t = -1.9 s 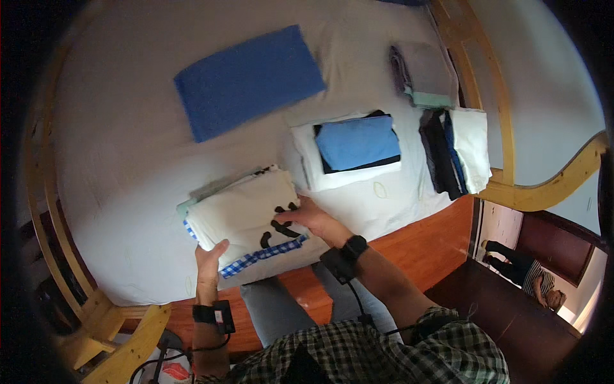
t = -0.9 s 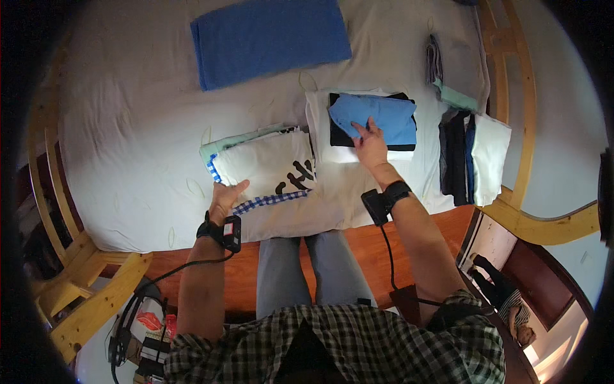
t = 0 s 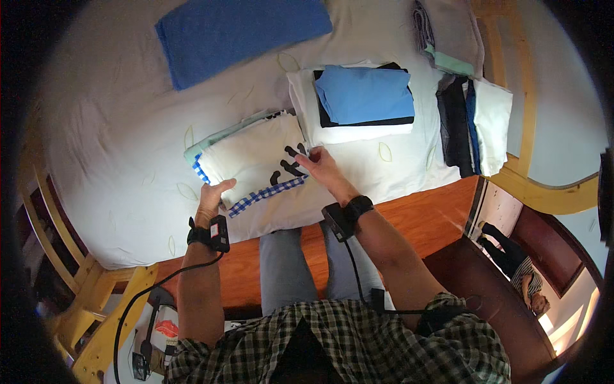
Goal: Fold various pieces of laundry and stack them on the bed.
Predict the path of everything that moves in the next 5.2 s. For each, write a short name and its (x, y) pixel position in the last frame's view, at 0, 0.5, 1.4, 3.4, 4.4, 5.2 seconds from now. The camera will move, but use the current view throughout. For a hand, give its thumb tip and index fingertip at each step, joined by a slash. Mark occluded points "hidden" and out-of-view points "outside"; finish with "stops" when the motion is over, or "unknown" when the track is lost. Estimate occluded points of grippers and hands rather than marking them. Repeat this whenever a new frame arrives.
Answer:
folded laundry stack with white lettered shirt and blue checked cloth: (249, 161) (260, 171) (362, 116) (363, 120) (381, 128) (357, 131)
left hand: (233, 180)/(231, 181) (242, 180)/(228, 177) (333, 134)/(279, 122) (366, 123)/(354, 81) (351, 120)/(302, 101) (279, 130)/(252, 150)
right hand: (295, 155)/(309, 151) (308, 178)/(301, 162) (412, 129)/(411, 124) (376, 155)/(371, 150) (454, 107)/(418, 105) (429, 101)/(407, 107)

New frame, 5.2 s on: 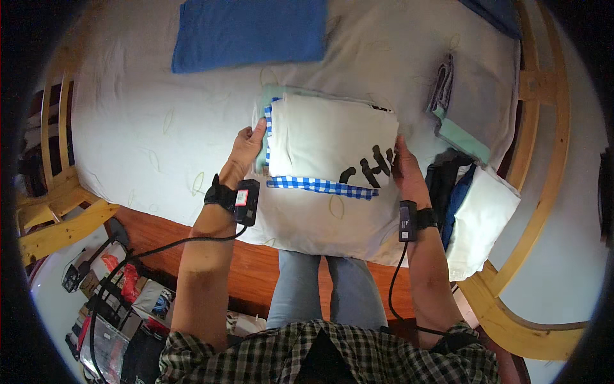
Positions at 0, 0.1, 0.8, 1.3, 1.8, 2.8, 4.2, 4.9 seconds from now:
folded laundry stack with white lettered shirt and blue checked cloth: (328, 142) (328, 144) (331, 156) (334, 146) (333, 142) (457, 122) (386, 72) (386, 72)
folded white and black clothes pile: hidden hidden (263, 148) (264, 155) (268, 160) (386, 133) hidden hidden
folded blue towel: (251, 33) (251, 33) (251, 33) (251, 33) (251, 33) (251, 33) (251, 33) (135, 150)
left hand: (265, 120)/(249, 128) (261, 126)/(250, 135) (285, 182)/(294, 174) (303, 175)/(307, 169) (297, 175)/(304, 165) (360, 141)/(383, 123) (195, 250)/(196, 252) (157, 229)/(145, 231)
right hand: (403, 137)/(386, 137) (398, 134)/(381, 137) (326, 136)/(313, 105) (328, 131)/(327, 107) (334, 148)/(320, 134) (489, 160)/(501, 132) (261, 217)/(268, 195) (126, 192)/(138, 175)

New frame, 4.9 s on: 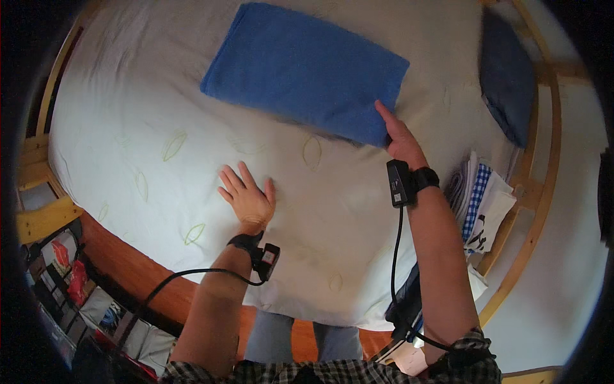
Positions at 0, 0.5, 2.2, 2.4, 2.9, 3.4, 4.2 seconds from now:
folded blue towel: (305, 73) (314, 107) (476, 211) (501, 168) (524, 147) (498, 114) (478, 117)
left hand: (268, 179)/(238, 161) (266, 183)/(237, 161) (428, 270)/(420, 248) (456, 225)/(450, 203) (457, 127)/(442, 115) (460, 106)/(447, 92) (459, 101)/(450, 87)
right hand: (379, 99)/(372, 105) (389, 171)/(381, 159) unknown

